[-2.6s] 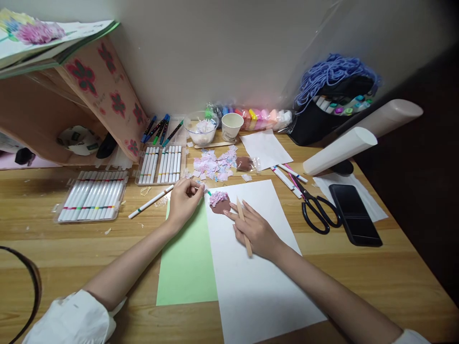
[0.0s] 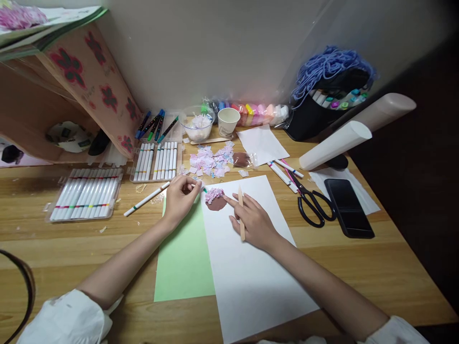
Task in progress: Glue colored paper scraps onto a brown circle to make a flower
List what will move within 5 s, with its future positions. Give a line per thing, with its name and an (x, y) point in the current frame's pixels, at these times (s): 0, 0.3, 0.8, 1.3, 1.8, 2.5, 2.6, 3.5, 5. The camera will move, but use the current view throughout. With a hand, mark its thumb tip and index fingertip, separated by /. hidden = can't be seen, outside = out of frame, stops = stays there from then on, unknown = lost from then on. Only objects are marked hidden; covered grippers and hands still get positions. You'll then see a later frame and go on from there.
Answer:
pointed wooden craft stick: (242, 216) (248, 213) (261, 199) (253, 198) (251, 197) (233, 188) (245, 185) (255, 190) (258, 193)
left hand: (200, 183)/(197, 190) (219, 198)/(216, 204) (226, 191)/(222, 194) (226, 190)/(222, 193) (198, 185)/(197, 192) (197, 183)/(196, 191) (195, 182)/(195, 187) (218, 194)/(214, 199) (194, 180)/(192, 179)
right hand: (233, 216)/(224, 197) (237, 216)/(230, 209) (261, 188)/(250, 200) (250, 188)/(243, 201) (248, 188)/(241, 202) (223, 180)/(229, 194) (241, 173)/(237, 192) (258, 177)/(247, 193) (261, 181)/(249, 198)

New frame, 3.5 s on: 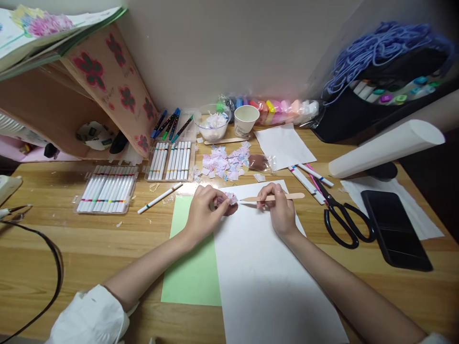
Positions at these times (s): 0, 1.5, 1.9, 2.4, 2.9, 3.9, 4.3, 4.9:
small pastel paper scrap: hidden hidden (204, 176) (211, 178) (239, 201) hidden hidden hidden
left hand: (230, 199)/(226, 204) (205, 181)/(204, 180) (199, 177)/(199, 177) (207, 180)/(207, 179) (235, 202)/(234, 198) (205, 192)/(206, 198) (210, 196)/(209, 198) (211, 197)/(209, 198)
right hand: (277, 183)/(263, 200) (280, 189)/(265, 206) (280, 189)/(264, 206) (281, 189)/(265, 205) (282, 190)/(266, 205) (263, 188)/(254, 204) (258, 189)/(252, 203) (262, 186)/(253, 203)

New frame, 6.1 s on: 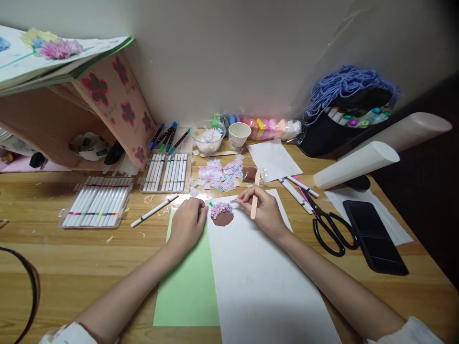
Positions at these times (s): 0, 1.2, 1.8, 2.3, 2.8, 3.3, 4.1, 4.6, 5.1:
pointed wooden craft stick: (255, 195) (255, 224) (249, 227) (245, 216) (247, 212) (244, 216) (269, 217) stops
left hand: (206, 207)/(204, 211) (219, 218)/(217, 221) (220, 212)/(217, 217) (204, 202)/(207, 205) (202, 204)/(207, 203) (202, 204)/(207, 204) (203, 190)/(204, 190) (213, 188)/(212, 190) (216, 188)/(216, 188)
right hand: (237, 201)/(247, 203) (258, 220)/(237, 218) (245, 217)/(239, 231) (241, 205)/(236, 221) (243, 197)/(237, 216) (240, 204)/(234, 220) (271, 205)/(257, 223) stops

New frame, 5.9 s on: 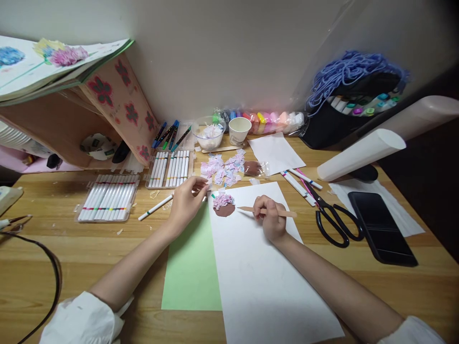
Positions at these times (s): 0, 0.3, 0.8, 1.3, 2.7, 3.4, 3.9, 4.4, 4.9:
pointed wooden craft stick: (267, 211) (267, 212) (267, 212) (261, 212) (255, 203) (265, 208) (269, 215) (272, 219) (263, 216)
small pastel paper scrap: (209, 183) (210, 186) (218, 196) (233, 207) hidden hidden hidden hidden hidden
left hand: (209, 187)/(209, 184) (209, 186)/(210, 182) (215, 196)/(218, 195) (228, 203)/(230, 201) (205, 203)/(208, 203) (217, 197)/(215, 198) (219, 197)/(217, 200) (232, 210)/(229, 214) (235, 204)/(233, 209)
right hand: (268, 199)/(256, 217) (269, 200)/(257, 218) (269, 200)/(257, 217) (257, 201)/(249, 217) (249, 191)/(246, 207) (262, 196)/(253, 213) (269, 202)/(257, 219) (272, 205)/(259, 222) (257, 205)/(251, 220)

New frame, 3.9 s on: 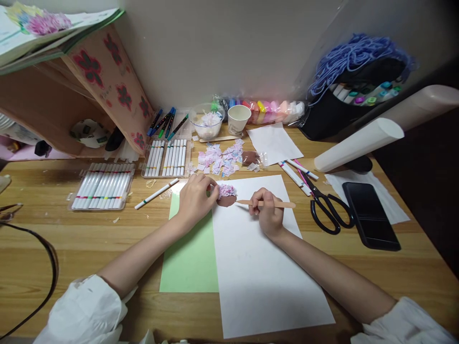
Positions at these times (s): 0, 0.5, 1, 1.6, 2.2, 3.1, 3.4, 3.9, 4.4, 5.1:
pointed wooden craft stick: (265, 204) (268, 207) (260, 204) (259, 202) (257, 203) (244, 192) (270, 203) (268, 203) (277, 201) (271, 201)
left hand: (216, 186)/(214, 189) (229, 199)/(226, 203) (233, 194)/(230, 198) (202, 186)/(202, 192) (204, 189)/(203, 194) (207, 192)/(206, 194) (209, 181)/(210, 184) (219, 180)/(218, 182) (234, 198)/(231, 202) (237, 196)/(234, 199)
right hand: (266, 191)/(254, 207) (269, 193)/(256, 210) (254, 194)/(247, 208) (255, 192)/(247, 205) (252, 193)/(247, 207) (242, 181)/(243, 199) (271, 189)/(259, 206) (270, 188)/(260, 206) (284, 186)/(272, 204) (271, 189)/(260, 202)

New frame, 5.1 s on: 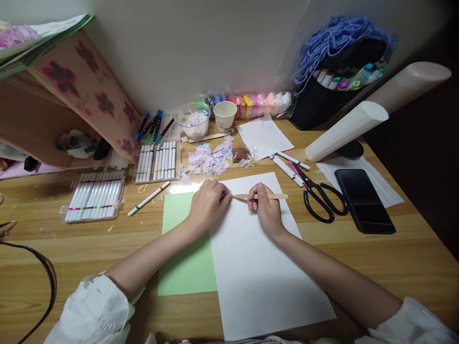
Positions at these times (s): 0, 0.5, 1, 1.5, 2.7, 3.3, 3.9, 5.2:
pointed wooden craft stick: (261, 196) (256, 200) (257, 197) (254, 197) (252, 187) (262, 187) (261, 189) (233, 213)
left hand: (229, 194)/(226, 197) (199, 194)/(197, 203) (201, 196)/(200, 203) (201, 196)/(199, 203) (201, 196)/(199, 203) (209, 174)/(207, 177) (208, 164)/(206, 168) (209, 198)/(207, 202)
right hand: (260, 184)/(251, 198) (249, 189)/(246, 204) (253, 186)/(248, 203) (249, 185)/(246, 201) (245, 177)/(243, 192) (266, 174)/(254, 191) (264, 177)/(252, 194) (224, 211)/(225, 220)

